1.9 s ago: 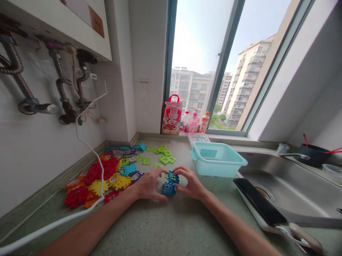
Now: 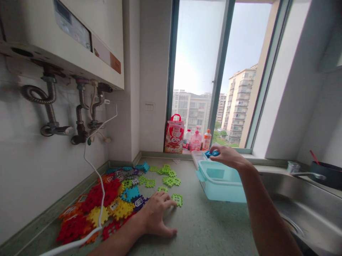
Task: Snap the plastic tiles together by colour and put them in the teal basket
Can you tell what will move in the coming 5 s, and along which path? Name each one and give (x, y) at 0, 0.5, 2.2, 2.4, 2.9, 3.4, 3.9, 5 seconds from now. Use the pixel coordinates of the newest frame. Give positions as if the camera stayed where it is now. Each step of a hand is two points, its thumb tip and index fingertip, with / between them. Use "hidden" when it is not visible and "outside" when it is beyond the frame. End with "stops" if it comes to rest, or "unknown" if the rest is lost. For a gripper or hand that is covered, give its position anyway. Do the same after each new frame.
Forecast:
stack of blue plastic tiles: (212, 153) (214, 178) hidden hidden hidden hidden hidden hidden
left hand: (175, 238)/(178, 208) (176, 238)/(178, 208) (176, 238)/(177, 207) (176, 237)/(177, 207) (172, 224)/(175, 209) (170, 220)/(172, 212) (169, 215)/(171, 209) (165, 204)/(159, 185)
right hand: (212, 158)/(211, 155) (210, 181)/(210, 179) (210, 155)/(210, 149) (199, 158)/(197, 154) (183, 197)/(178, 188) (179, 206)/(175, 196) (180, 205)/(177, 201) (181, 206)/(176, 201)

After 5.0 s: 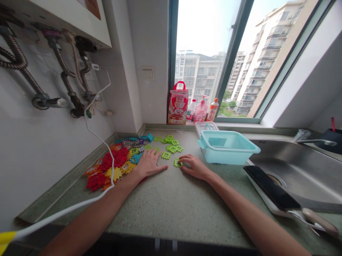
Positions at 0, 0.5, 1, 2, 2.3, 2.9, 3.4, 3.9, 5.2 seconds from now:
stack of green plastic tiles: (178, 163) (178, 162) (176, 160) (176, 161) (176, 162) (181, 148) (220, 140) (221, 144) hidden
left hand: (167, 165)/(162, 152) (167, 164)/(164, 153) (172, 170)/(173, 160) (174, 173)/(173, 163) (161, 157)/(159, 151) (160, 157)/(155, 152) (168, 162)/(163, 155) (168, 167)/(166, 158) (181, 143)/(171, 135)
right hand: (181, 167)/(177, 164) (181, 166)/(178, 162) (179, 161)/(177, 157) (180, 162)/(178, 156) (178, 167)/(176, 162) (186, 154)/(183, 149) (221, 142)/(221, 139) (222, 144)/(220, 144) (211, 143)/(207, 144)

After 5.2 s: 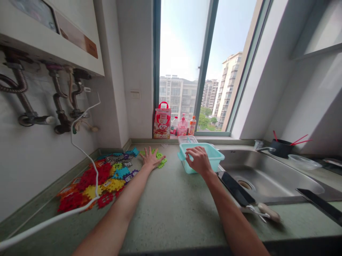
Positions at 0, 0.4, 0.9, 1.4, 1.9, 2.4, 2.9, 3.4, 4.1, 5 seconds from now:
stack of green plastic tiles: hidden hidden (167, 174) (162, 181) (165, 174) (163, 175) (163, 178) (165, 174) (167, 172) (182, 150)
stack of green plastic tiles: hidden hidden (161, 192) (146, 201) stops
left hand: (164, 157)/(156, 150) (165, 157)/(158, 151) (170, 187)/(170, 172) (158, 201)/(164, 176) (160, 193)/(157, 179) (160, 194)/(161, 179) (159, 196)/(159, 184) (159, 197)/(163, 182) (158, 186)/(158, 174) (152, 172)/(153, 171)
right hand: (187, 154)/(185, 155) (181, 159)/(178, 159) (169, 169)/(163, 164) (168, 184)/(164, 176) (173, 174)/(168, 166) (165, 172)/(165, 168) (161, 185)/(161, 178) (168, 179)/(165, 172) (169, 177)/(166, 170) (183, 155)/(181, 149)

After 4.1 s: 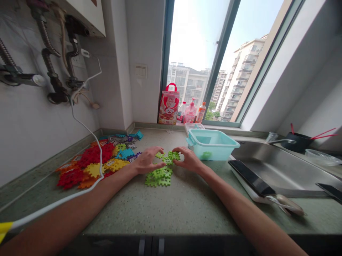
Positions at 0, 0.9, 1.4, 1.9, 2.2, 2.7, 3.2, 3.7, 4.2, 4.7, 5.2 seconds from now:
stack of green plastic tiles: (174, 156) (194, 133) (204, 137) hidden hidden hidden hidden hidden hidden hidden hidden
stack of green plastic tiles: (163, 173) (163, 173) (163, 173) (163, 173) (163, 173) (163, 175) (161, 177) (161, 175) (165, 176) (163, 180) (166, 174)
left hand: (165, 168)/(165, 157) (158, 154)/(158, 153) (161, 155)/(158, 156) (163, 162)/(168, 161) (161, 177)/(164, 164) (147, 156)/(152, 158) (148, 157)/(152, 158) stops
right hand: (175, 161)/(173, 154) (195, 138)/(193, 131) (203, 139)/(204, 137) (169, 160)/(168, 157) (173, 163)/(172, 161) (161, 178)/(155, 171) (165, 174)/(159, 171) (166, 172)/(163, 167) (171, 178)/(170, 172) (170, 183)/(166, 178) (171, 181)/(167, 173)

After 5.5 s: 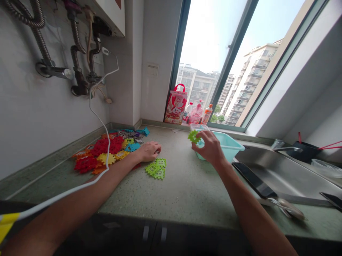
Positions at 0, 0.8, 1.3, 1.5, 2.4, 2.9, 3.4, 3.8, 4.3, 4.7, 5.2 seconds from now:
stack of green plastic tiles: (194, 137) (207, 139) hidden hidden hidden hidden hidden hidden hidden hidden hidden
stack of green plastic tiles: (157, 169) (157, 169) (157, 169) (157, 169) (166, 168) (164, 172) (166, 175) (203, 135) (213, 140) (216, 141) hidden
single green plastic tile: hidden hidden (130, 141) (130, 141) (130, 141) (130, 141) (130, 141) (130, 141) (132, 140) (133, 139) (149, 130)
left hand: (155, 153)/(159, 153) (153, 153)/(159, 154) (152, 155)/(159, 154) (148, 157)/(158, 155) (150, 168)/(156, 163) (153, 171)/(156, 166) (153, 159)/(152, 157) (127, 134)/(128, 133) (135, 142)/(129, 140) (134, 142)/(129, 140) (149, 132)/(149, 130)
right hand: (195, 143)/(195, 140) (209, 138)/(213, 138) (171, 160)/(164, 152) (171, 164)/(169, 159) (170, 169)/(166, 162) (163, 175)/(162, 168) (165, 183)/(160, 175) (199, 140)/(198, 135) (209, 140)/(210, 139) (209, 140)/(210, 142) (206, 137)/(204, 135)

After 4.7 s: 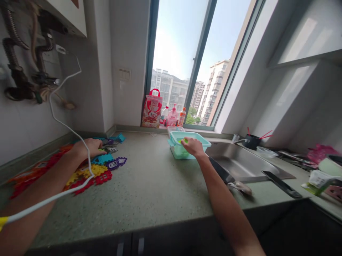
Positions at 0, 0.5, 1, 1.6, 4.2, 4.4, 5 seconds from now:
single green plastic tile: (102, 149) (117, 138) (151, 156) (180, 140) hidden hidden hidden
left hand: (104, 152)/(97, 151) (120, 139)/(121, 137) (145, 165)/(145, 160) (148, 175)/(151, 173) (140, 166)/(137, 169) (123, 152)/(118, 155) (107, 154)/(96, 155)
right hand: (181, 141)/(183, 143) (178, 139)/(176, 137) (155, 155)/(153, 155) (184, 137)/(184, 135) (152, 148)/(146, 138) (151, 161)/(141, 152) (149, 166)/(142, 162)

